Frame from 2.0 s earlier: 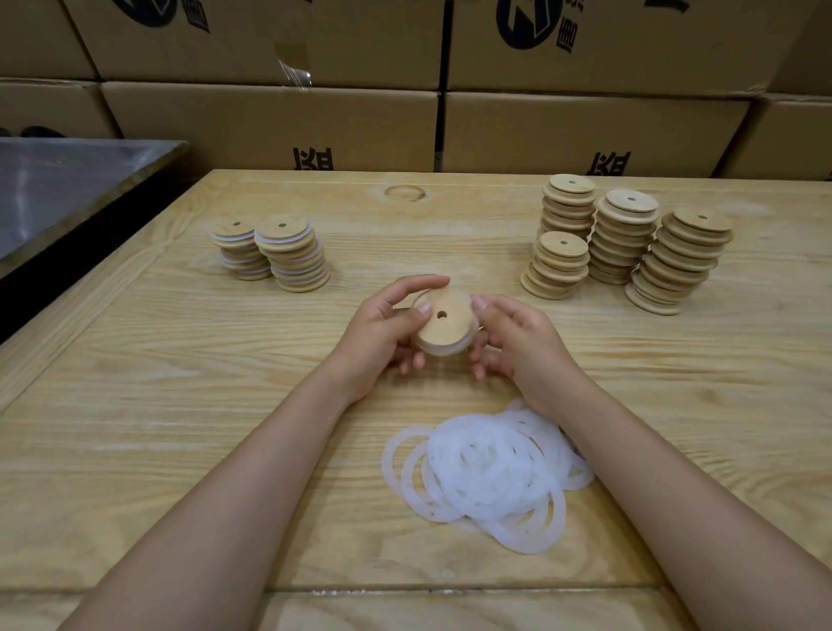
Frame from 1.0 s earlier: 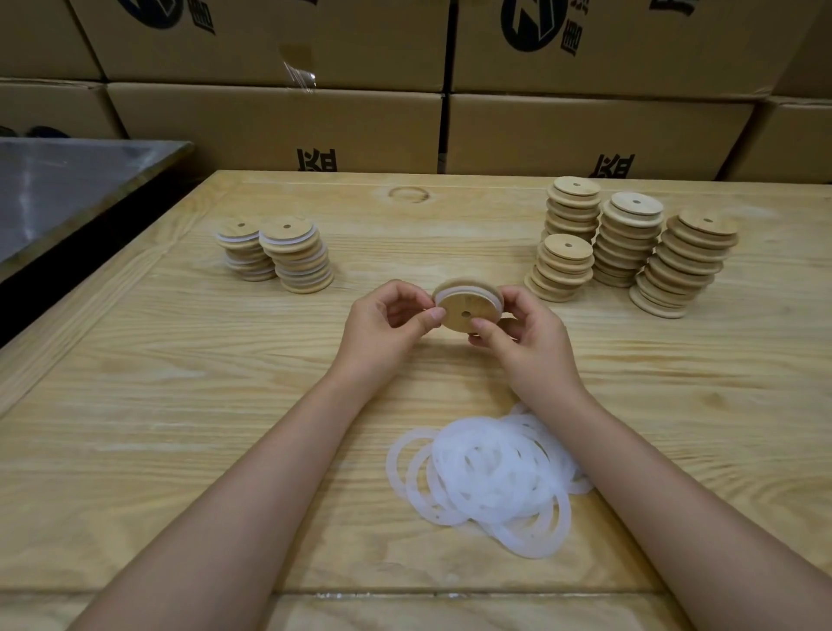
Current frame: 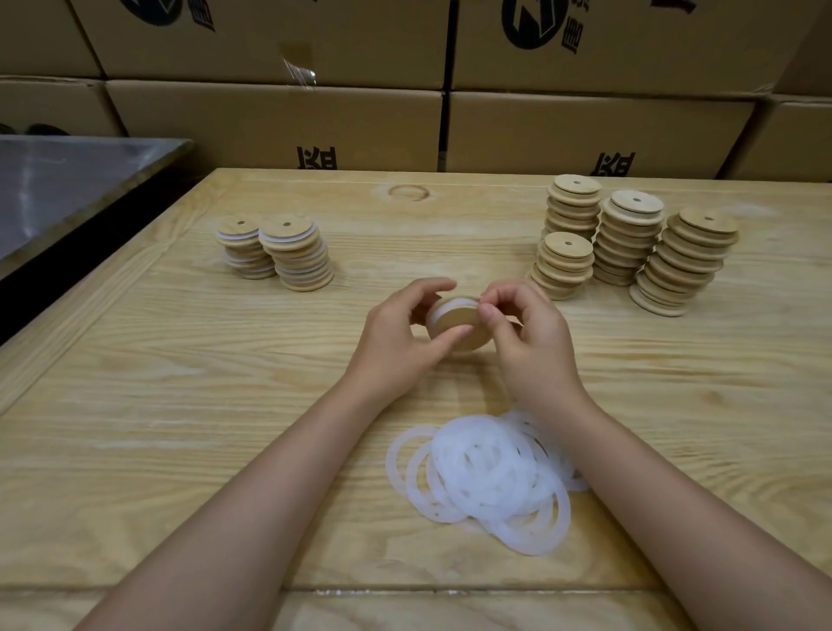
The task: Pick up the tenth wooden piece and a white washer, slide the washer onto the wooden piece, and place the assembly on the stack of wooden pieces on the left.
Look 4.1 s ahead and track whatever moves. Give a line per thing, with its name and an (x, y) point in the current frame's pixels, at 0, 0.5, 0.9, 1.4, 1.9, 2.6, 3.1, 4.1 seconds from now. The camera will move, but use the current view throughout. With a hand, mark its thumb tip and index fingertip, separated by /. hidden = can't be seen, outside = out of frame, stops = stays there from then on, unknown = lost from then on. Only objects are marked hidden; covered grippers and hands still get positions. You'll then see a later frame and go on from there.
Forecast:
left hand: (468, 329)/(463, 291) (460, 335)/(459, 307) (463, 340)/(463, 311) (460, 339)/(462, 308) (466, 342)/(468, 306) (462, 341)/(465, 290) (443, 314)/(448, 292) (460, 350)/(447, 299)
right hand: (485, 308)/(479, 307) (473, 315)/(474, 317) (485, 315)/(480, 317) (468, 325)/(466, 325) (486, 318)/(475, 316) (476, 321)/(464, 322) (475, 323)/(470, 296) (459, 332)/(459, 294)

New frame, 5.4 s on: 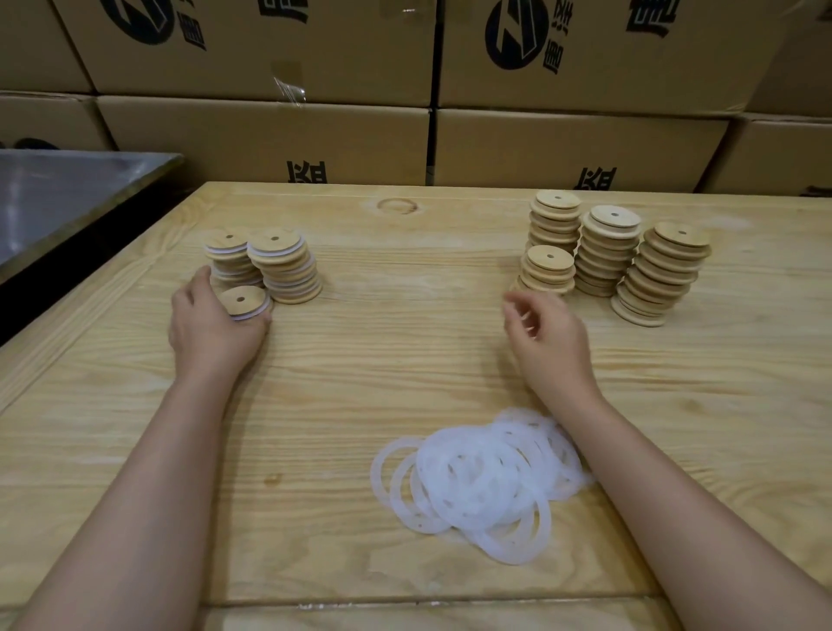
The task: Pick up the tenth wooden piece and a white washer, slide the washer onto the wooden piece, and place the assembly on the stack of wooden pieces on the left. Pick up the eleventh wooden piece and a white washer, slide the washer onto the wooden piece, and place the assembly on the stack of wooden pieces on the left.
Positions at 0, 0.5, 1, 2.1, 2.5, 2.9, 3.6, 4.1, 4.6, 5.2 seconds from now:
grooved wooden disc: (550, 259) (550, 259) (545, 259) (425, 333) (436, 343) (441, 331) (448, 346) stops
white ring washer: hidden (577, 449) (577, 449) (577, 449) (581, 451) (517, 357) (452, 347) (454, 347) (452, 343) (451, 341)
left hand: (263, 308)/(204, 268) (362, 325)/(375, 306) (364, 324)/(371, 317) (413, 324)/(417, 306) (424, 338)/(436, 314) (430, 332)/(440, 306) (437, 320)/(448, 315) (437, 326)/(455, 318) (435, 323)/(428, 318) (431, 320)/(426, 321)
right hand: (508, 308)/(501, 293) (542, 308)/(575, 256) (540, 276)/(555, 262) (522, 376)/(512, 367) (557, 434)/(556, 421) (512, 337)/(507, 325) (455, 325)/(461, 321) (458, 322)/(463, 318) (461, 321)/(461, 316) (463, 317)/(463, 313)

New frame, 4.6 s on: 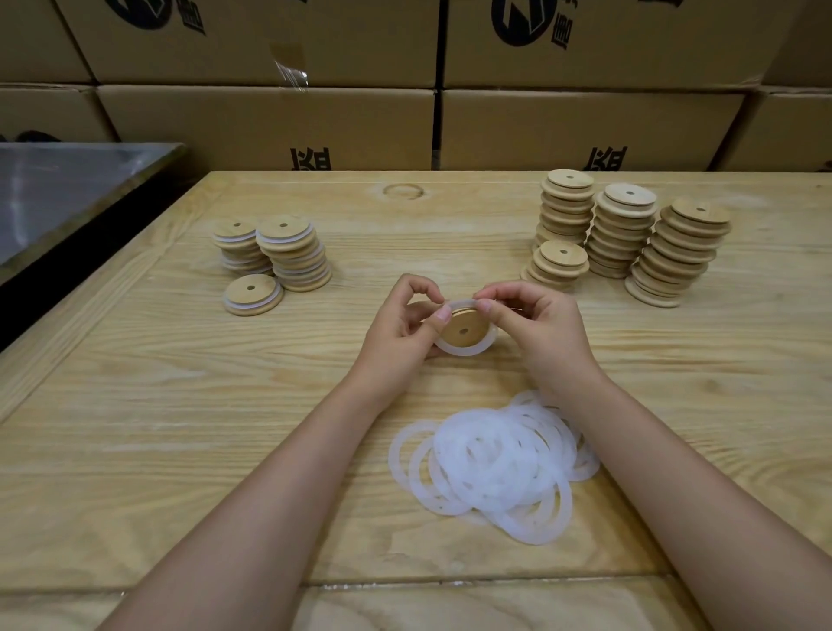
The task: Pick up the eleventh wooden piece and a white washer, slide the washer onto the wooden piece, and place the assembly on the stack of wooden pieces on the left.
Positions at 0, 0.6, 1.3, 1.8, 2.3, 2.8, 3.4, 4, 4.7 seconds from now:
grooved wooden disc: (463, 327) (464, 325) (461, 327) (451, 323) (449, 323) (442, 317) (441, 323) (430, 316) (427, 311)
white ring washer: (465, 328) (465, 325) (460, 326) (450, 320) (447, 318) (441, 312) (438, 318) (429, 311) (426, 308)
left hand: (449, 307)/(442, 302) (445, 304)/(440, 305) (455, 308)/(447, 292) (439, 301)/(444, 295) (444, 299)/(440, 294) (435, 289)/(442, 286) (446, 293)/(447, 286) (422, 285)/(418, 291) (415, 279)/(412, 285)
right hand: (476, 304)/(476, 299) (477, 300)/(478, 296) (474, 301)/(475, 300) (476, 308)/(477, 316) (470, 314)/(473, 321) (469, 312)/(472, 319) (467, 311)/(468, 317) (455, 320)/(456, 330) (449, 322)/(451, 335)

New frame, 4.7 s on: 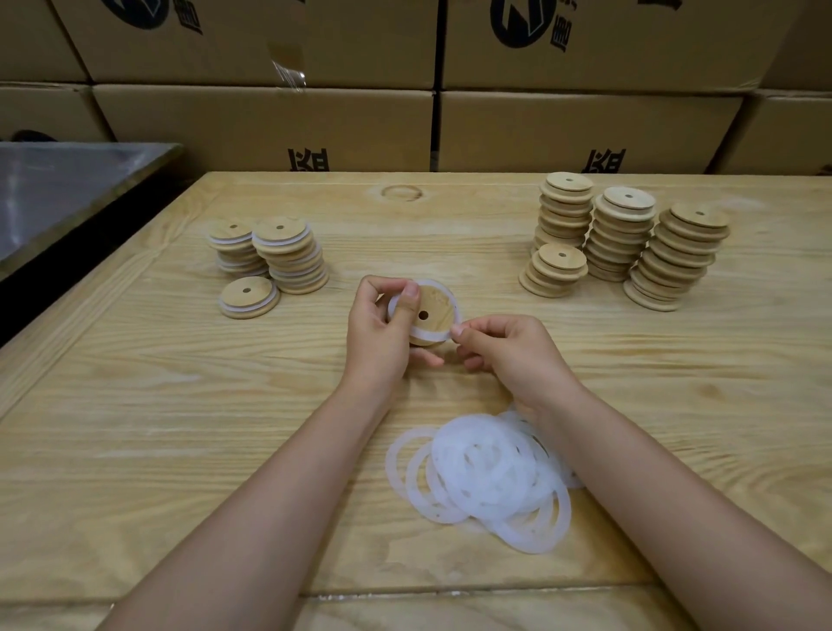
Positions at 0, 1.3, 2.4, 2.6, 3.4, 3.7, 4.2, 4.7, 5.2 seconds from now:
grooved wooden disc: (425, 315) (450, 309) (463, 327) (467, 324) (472, 319) (472, 324) (481, 309) stops
white ring washer: (424, 311) (452, 307) (462, 326) (466, 321) (467, 321) (470, 323) (478, 309) stops
left hand: (413, 282)/(409, 288) (424, 296)/(416, 299) (424, 313)/(427, 316) (435, 308)/(432, 315) (424, 308)/(436, 315) (433, 311)/(435, 319) (456, 312)/(454, 321) (449, 320)/(450, 325) (457, 333)/(457, 336)
right hand: (447, 326)/(449, 339) (459, 314)/(463, 311) (467, 314)/(472, 301) (472, 309)/(476, 298) (482, 300)/(481, 296) (482, 304)/(479, 300) (492, 291)/(493, 289) (497, 294)/(486, 294) (500, 291)/(489, 289)

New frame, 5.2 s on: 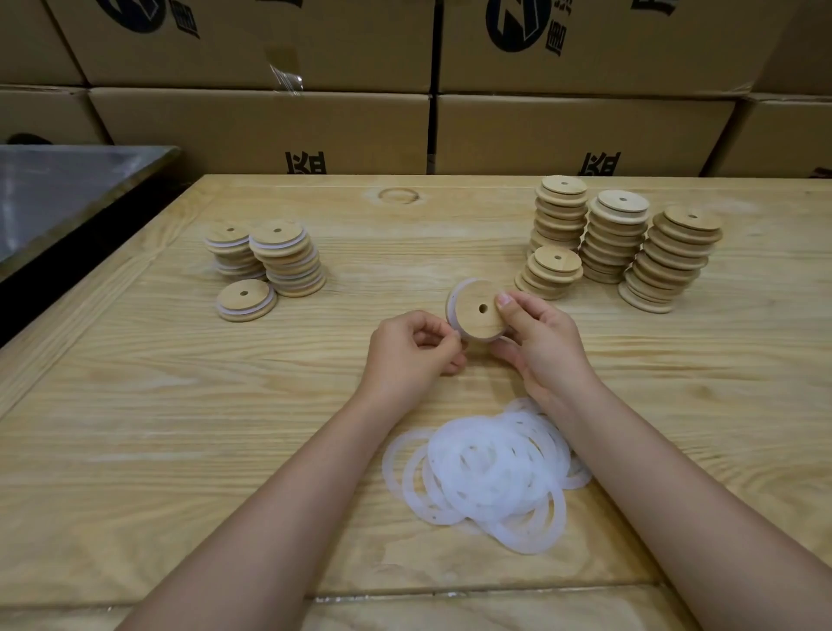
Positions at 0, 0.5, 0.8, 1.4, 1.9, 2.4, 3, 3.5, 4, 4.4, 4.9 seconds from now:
grooved wooden disc: (480, 310) (478, 304) (478, 301) (462, 313) (454, 326) (449, 331) (452, 331) (449, 335) (447, 335) (454, 323) (456, 322)
white ring washer: (473, 310) (473, 303) (473, 299) (464, 302) (456, 315) (453, 319) (458, 323) (450, 326) (450, 325) (454, 323) (456, 328)
left hand: (453, 335)/(453, 338) (453, 318)/(447, 320) (454, 316)/(453, 320) (439, 304)/(436, 298) (426, 312)/(431, 311) (412, 318)/(429, 311) (425, 320)/(438, 316) (415, 327)/(436, 317) (423, 320)/(432, 317) (425, 333)/(441, 306) (428, 312)/(436, 289)
right hand: (496, 294)/(485, 292) (495, 292)/(489, 290) (495, 290)/(493, 283) (473, 303)/(477, 290) (459, 320)/(461, 300) (457, 326)/(460, 308) (454, 331)/(454, 305) (471, 330)/(465, 330) (475, 328)/(473, 329) (475, 332)/(483, 307) (476, 320)/(469, 304)

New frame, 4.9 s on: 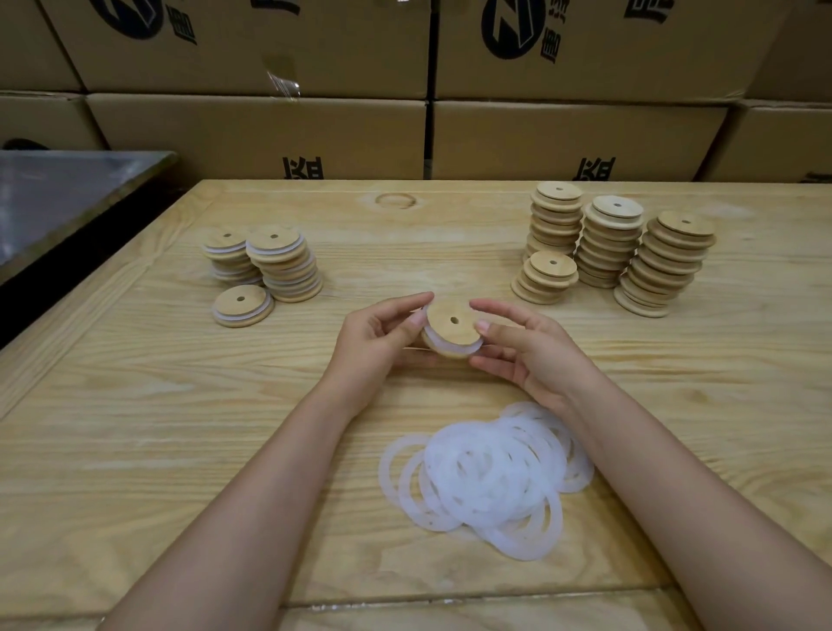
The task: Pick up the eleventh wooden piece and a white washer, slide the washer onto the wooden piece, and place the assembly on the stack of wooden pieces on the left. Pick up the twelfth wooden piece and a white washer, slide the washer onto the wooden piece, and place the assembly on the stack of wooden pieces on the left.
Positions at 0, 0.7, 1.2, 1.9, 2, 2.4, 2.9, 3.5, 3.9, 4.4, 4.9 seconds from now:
grooved wooden disc: (452, 327) (449, 324) (442, 328) (445, 318) (449, 321) (434, 320) (215, 288) (237, 289) stops
white ring washer: (452, 333) (446, 320) (440, 324) (444, 321) (449, 327) (434, 324) (214, 292) (236, 295) (244, 299) stops
left hand: (424, 317)/(432, 294) (445, 332)/(444, 321) (458, 339)/(435, 320) (446, 342)/(431, 305) (445, 352)/(434, 302) (424, 328)/(417, 289) (189, 290)/(181, 279) (233, 295)/(210, 284) (219, 270)/(205, 252) (350, 307)/(358, 298) (370, 299)/(378, 295)
right hand: (472, 325)/(465, 309) (485, 317)/(476, 306) (473, 323)/(466, 325) (462, 328)/(474, 293) (466, 338)/(463, 302) (451, 342)/(455, 299) (484, 318)/(475, 314) (488, 317)/(477, 315) (546, 298)/(553, 257) (553, 309)/(554, 264) (562, 283)/(566, 275)

